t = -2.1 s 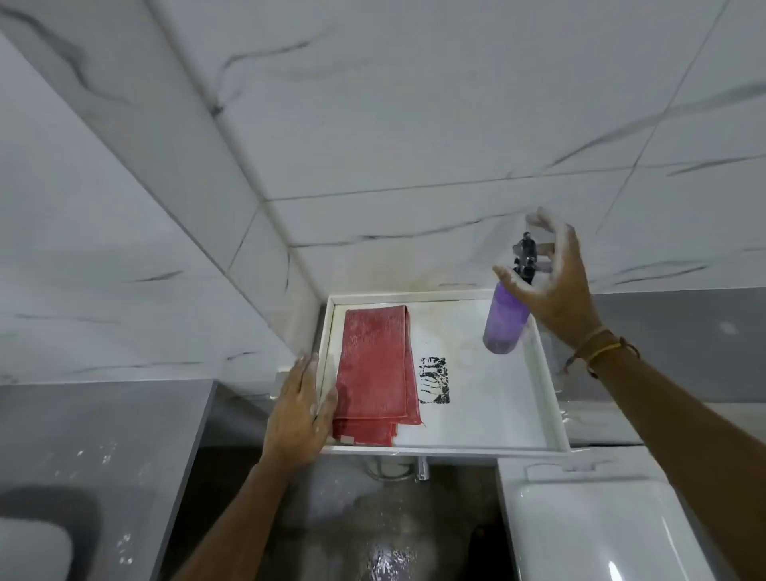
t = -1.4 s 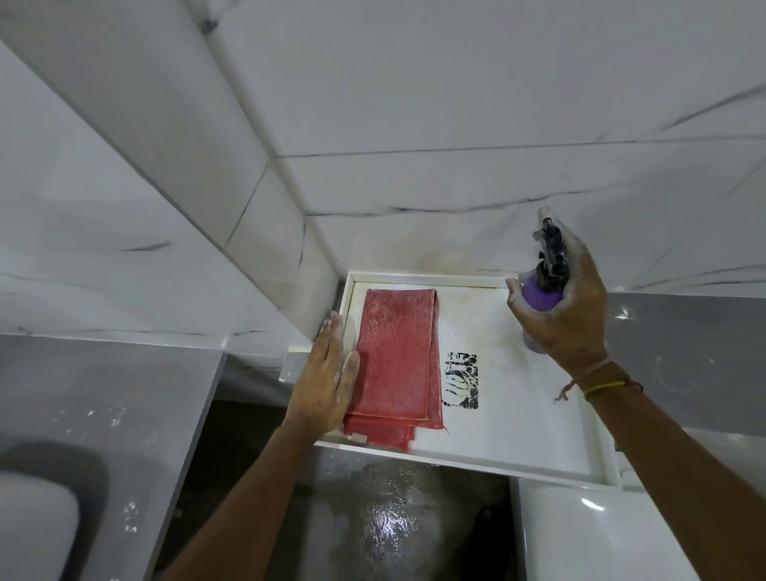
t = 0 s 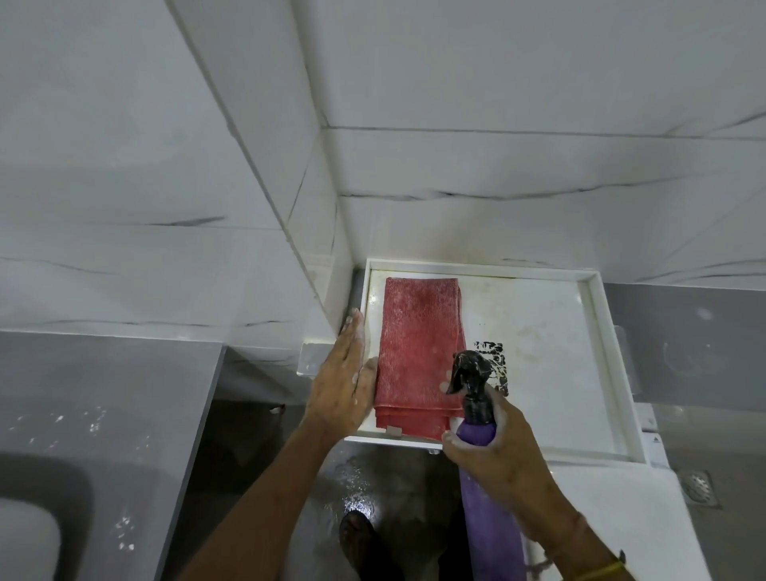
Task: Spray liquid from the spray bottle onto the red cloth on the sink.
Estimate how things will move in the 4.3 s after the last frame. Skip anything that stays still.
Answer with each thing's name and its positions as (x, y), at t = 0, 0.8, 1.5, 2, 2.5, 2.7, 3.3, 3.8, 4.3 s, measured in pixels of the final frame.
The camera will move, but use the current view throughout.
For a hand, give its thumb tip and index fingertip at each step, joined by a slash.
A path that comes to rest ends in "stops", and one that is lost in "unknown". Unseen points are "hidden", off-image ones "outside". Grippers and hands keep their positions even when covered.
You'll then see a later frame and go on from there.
purple spray bottle: (485, 473) (496, 484) (498, 484) (503, 498) (501, 502) (504, 499) (532, 475) (655, 297) (630, 297)
right hand: (438, 432)/(450, 407) (448, 434)/(451, 407) (446, 414)/(452, 400) (445, 416)/(456, 417) (443, 412)/(459, 417) (437, 413)/(453, 417) (470, 393)/(481, 383) (646, 238)/(710, 207) (607, 258)/(641, 247)

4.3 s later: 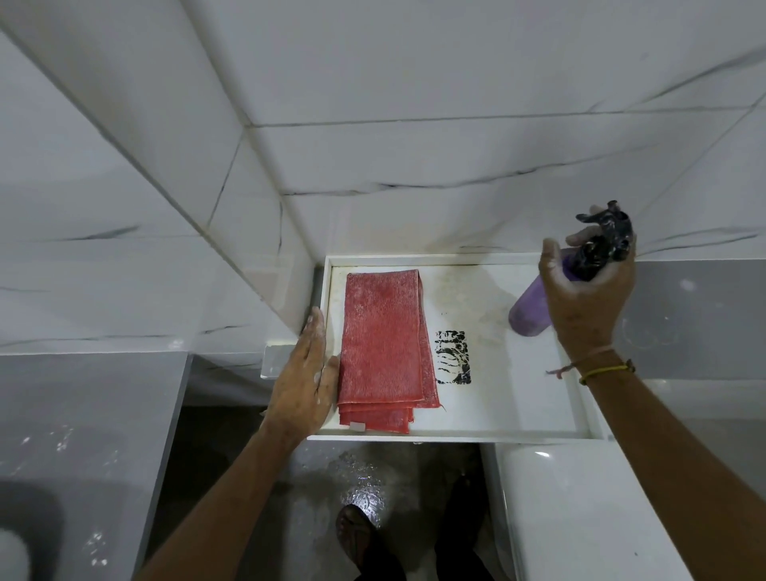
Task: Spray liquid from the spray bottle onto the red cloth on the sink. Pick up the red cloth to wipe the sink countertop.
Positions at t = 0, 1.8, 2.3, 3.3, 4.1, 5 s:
purple spray bottle: (560, 278) (451, 475) hidden hidden hidden hidden
red cloth: (385, 349) (262, 395) (112, 450) outside (129, 425) (98, 499)
left hand: (338, 356)/(319, 312) (166, 448)/(192, 381) outside outside outside outside
right hand: (547, 239)/(582, 226) (245, 391)/(236, 355) outside/(10, 371) outside (55, 487)/(28, 456) (24, 510)/(41, 452)

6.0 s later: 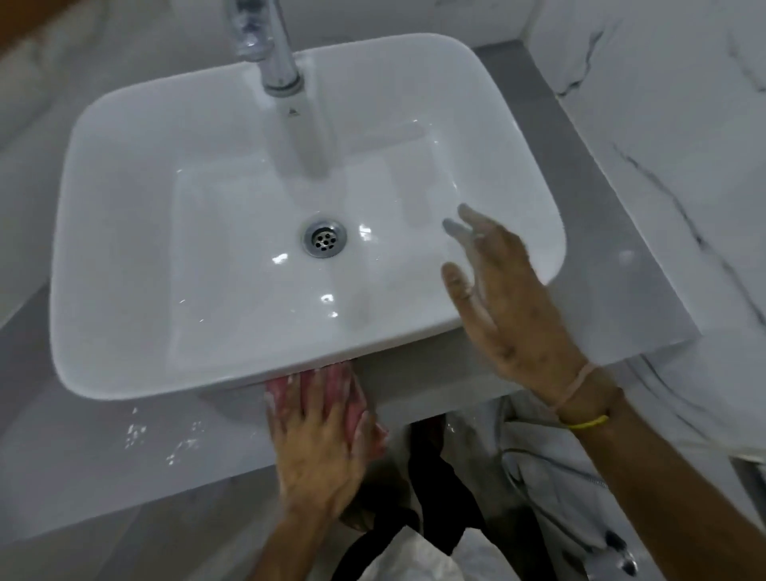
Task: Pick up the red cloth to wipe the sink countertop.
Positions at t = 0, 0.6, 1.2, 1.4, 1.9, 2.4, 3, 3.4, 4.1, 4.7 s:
red cloth: (326, 411) (88, 503) (68, 471) (8, 512) (51, 400) (72, 389) (140, 418) (86, 395) (115, 424) (107, 426)
left hand: (363, 410)/(336, 372) (115, 487)/(92, 454) (85, 431)/(46, 401) outside (41, 366)/(27, 339) (68, 351)/(28, 329) (153, 379)/(129, 340) (84, 363)/(66, 339) (80, 381)/(25, 385) (80, 377)/(75, 389)
right hand: (441, 261)/(445, 221) (154, 416)/(116, 330) (155, 418)/(145, 343) (153, 418)/(148, 345) (149, 414)/(146, 348) (151, 413)/(151, 348) (162, 418)/(157, 355) (162, 413)/(157, 350) stops

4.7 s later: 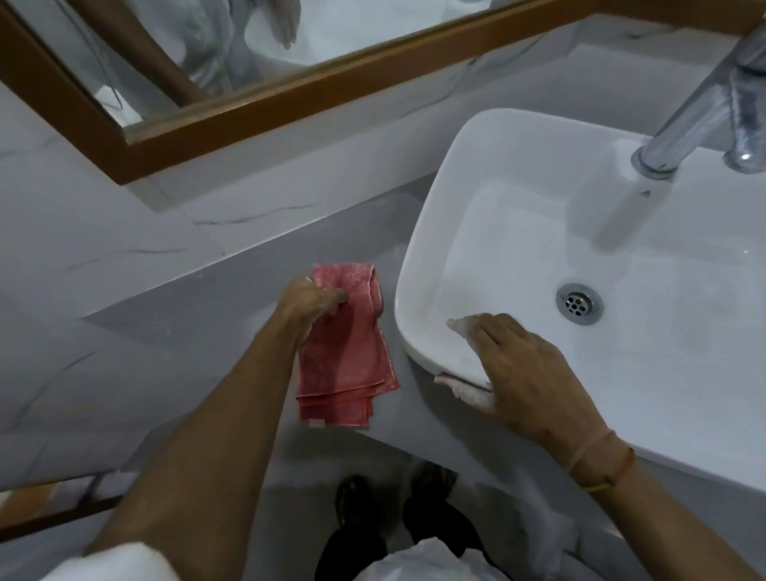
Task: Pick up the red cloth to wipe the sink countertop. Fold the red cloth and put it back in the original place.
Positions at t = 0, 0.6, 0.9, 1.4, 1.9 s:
red cloth: (342, 344) (403, 226) outside hidden outside
left hand: (347, 297)/(339, 303) (387, 237)/(403, 170) outside unknown
right hand: (444, 382)/(458, 327) (392, 348)/(511, 262) (603, 498)/(646, 481) unknown

